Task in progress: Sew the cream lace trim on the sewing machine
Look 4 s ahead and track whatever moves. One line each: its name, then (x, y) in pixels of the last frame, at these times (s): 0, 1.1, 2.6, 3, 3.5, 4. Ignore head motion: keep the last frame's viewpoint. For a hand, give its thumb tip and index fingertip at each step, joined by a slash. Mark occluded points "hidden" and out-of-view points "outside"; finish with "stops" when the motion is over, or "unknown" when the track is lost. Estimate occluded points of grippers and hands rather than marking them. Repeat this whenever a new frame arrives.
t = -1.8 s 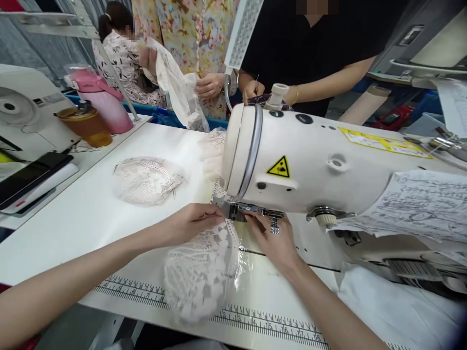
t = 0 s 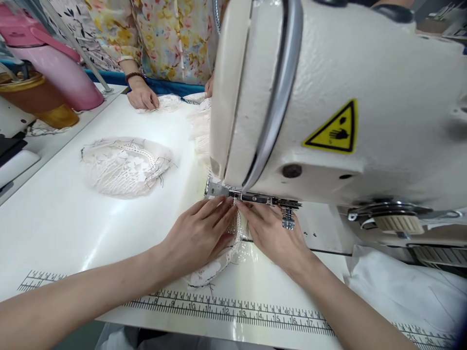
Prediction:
cream lace cup piece: (217, 251) (218, 245) (222, 224) (218, 216) stops
left hand: (234, 231)/(240, 209) (236, 229)/(240, 204) (222, 231)/(225, 236) (222, 229)/(223, 233) (220, 240)/(232, 230) (223, 234)/(236, 224)
right hand: (256, 218)/(237, 204) (259, 213)/(237, 196) (249, 233)/(241, 233) (245, 228)/(233, 231) (243, 230)/(233, 231) (246, 224)/(240, 222)

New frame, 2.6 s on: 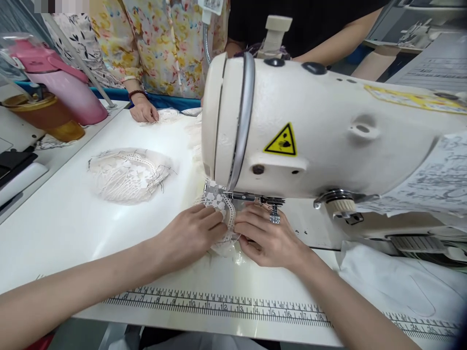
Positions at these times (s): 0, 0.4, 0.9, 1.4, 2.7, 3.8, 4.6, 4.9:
cream lace cup piece: (219, 224) (215, 216) (214, 218) (216, 217) (214, 208) (215, 204) (210, 196) (209, 193)
left hand: (219, 230)/(222, 235) (219, 228)/(220, 232) (217, 238)/(228, 229) (220, 233)/(231, 223) (209, 220)/(221, 210) (219, 226)/(231, 207) (211, 222)/(227, 210) (209, 221)/(225, 208)
right hand: (243, 231)/(236, 232) (240, 227)/(229, 230) (238, 229)/(229, 229) (241, 223)/(235, 221) (237, 220)/(224, 221) (242, 212)/(234, 210) (234, 218)/(223, 219) (232, 220)/(221, 223)

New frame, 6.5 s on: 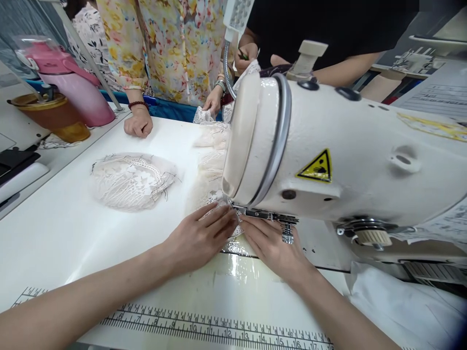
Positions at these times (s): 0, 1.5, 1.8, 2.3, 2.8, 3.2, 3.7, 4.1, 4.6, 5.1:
cream lace cup piece: (217, 201) (213, 194) (213, 192) (214, 191) (212, 191) (211, 191) (211, 191) (209, 186) (210, 186) (208, 191)
cream lace cup piece: (134, 181) (134, 181) (134, 181) (134, 181) (134, 181) (134, 181) (134, 181) (134, 181) (134, 181) (123, 179)
left hand: (228, 237)/(237, 222) (222, 233)/(235, 221) (227, 236)/(234, 221) (229, 237)/(235, 218) (230, 235)/(235, 218) (231, 234)/(235, 216) (227, 234)/(234, 217) (224, 229)/(232, 216) (225, 229)/(229, 210) (164, 191)/(163, 180)
right hand: (251, 225)/(242, 223) (247, 236)/(231, 233) (250, 236)/(233, 230) (258, 232)/(239, 226) (258, 230)/(240, 222) (256, 227)/(241, 218) (252, 229)/(236, 221) (250, 230)/(236, 217) (254, 225)/(243, 220) (248, 228)/(250, 226)

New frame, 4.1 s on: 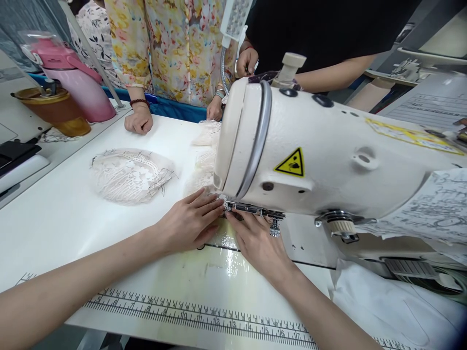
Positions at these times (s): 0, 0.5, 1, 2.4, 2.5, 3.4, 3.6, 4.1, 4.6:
cream lace cup piece: (134, 175) (134, 175) (120, 174) (209, 260) (210, 256) (211, 250) (212, 249) (211, 248) (214, 236)
left hand: (218, 224)/(226, 212) (219, 224)/(223, 207) (161, 186)/(161, 176) (222, 241)/(233, 223) (221, 237)/(235, 220) (219, 232)/(232, 216) (219, 232)/(232, 216) (218, 230)/(231, 214) (211, 288)/(217, 248)
right hand: (243, 226)/(229, 214) (247, 221)/(236, 216) (240, 223)/(242, 222) (250, 228)/(233, 230) (252, 227)/(235, 225) (250, 227)/(233, 221) stops

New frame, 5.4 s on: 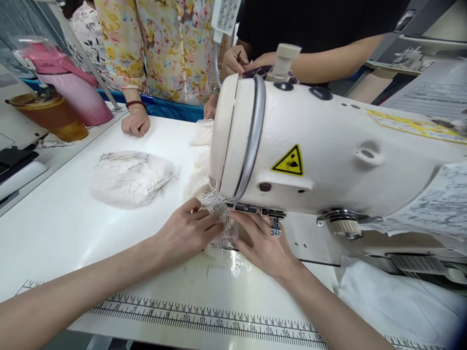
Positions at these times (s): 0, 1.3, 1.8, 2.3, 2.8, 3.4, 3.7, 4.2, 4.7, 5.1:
cream lace cup piece: (217, 222) (215, 221) (212, 218) (212, 216) (212, 214) (214, 215) (215, 214) (216, 211) stops
left hand: (208, 221)/(223, 226) (214, 228)/(233, 216) (210, 227)/(227, 219) (207, 221)/(224, 217) (208, 233)/(222, 213) (216, 237)/(222, 215) (214, 234)/(223, 213) (219, 230)/(223, 214) (216, 225)/(220, 223) (212, 226)/(215, 225)
right hand: (238, 229)/(231, 217) (243, 226)/(232, 225) (238, 229)/(227, 226) (233, 229)/(221, 227) (232, 230)/(222, 229) (241, 229)/(230, 227) (243, 227)/(230, 223) (242, 225)/(230, 221) (242, 225)/(229, 223) (231, 229)/(224, 229)

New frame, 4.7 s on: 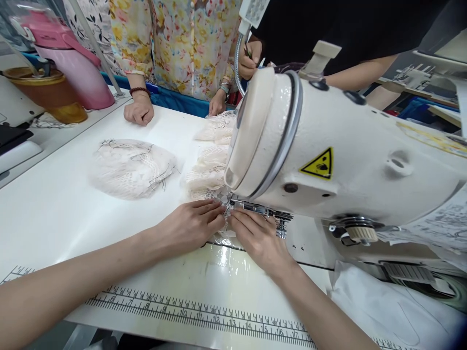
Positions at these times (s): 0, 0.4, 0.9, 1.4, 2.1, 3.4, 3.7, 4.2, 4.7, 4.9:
cream lace cup piece: (217, 208) (217, 206) (215, 212) (215, 211) (214, 212) (214, 208) (213, 207) (213, 204) (214, 201) (212, 199)
left hand: (219, 222)/(222, 221) (214, 223)/(217, 222) (216, 227)/(208, 236) (220, 239)/(211, 247) (213, 237)/(230, 216) (213, 232)/(230, 211) (215, 233)/(232, 213) (218, 235)/(236, 213) (220, 229)/(225, 223) (219, 225)/(223, 220)
right hand: (244, 223)/(231, 221) (233, 227)/(226, 227) (225, 244)/(223, 246) (230, 242)/(225, 249) (229, 241)/(221, 244) (238, 235)/(227, 240) (244, 232)/(230, 236) (241, 226)/(237, 226) (235, 230)/(227, 231) (236, 229)/(225, 229)

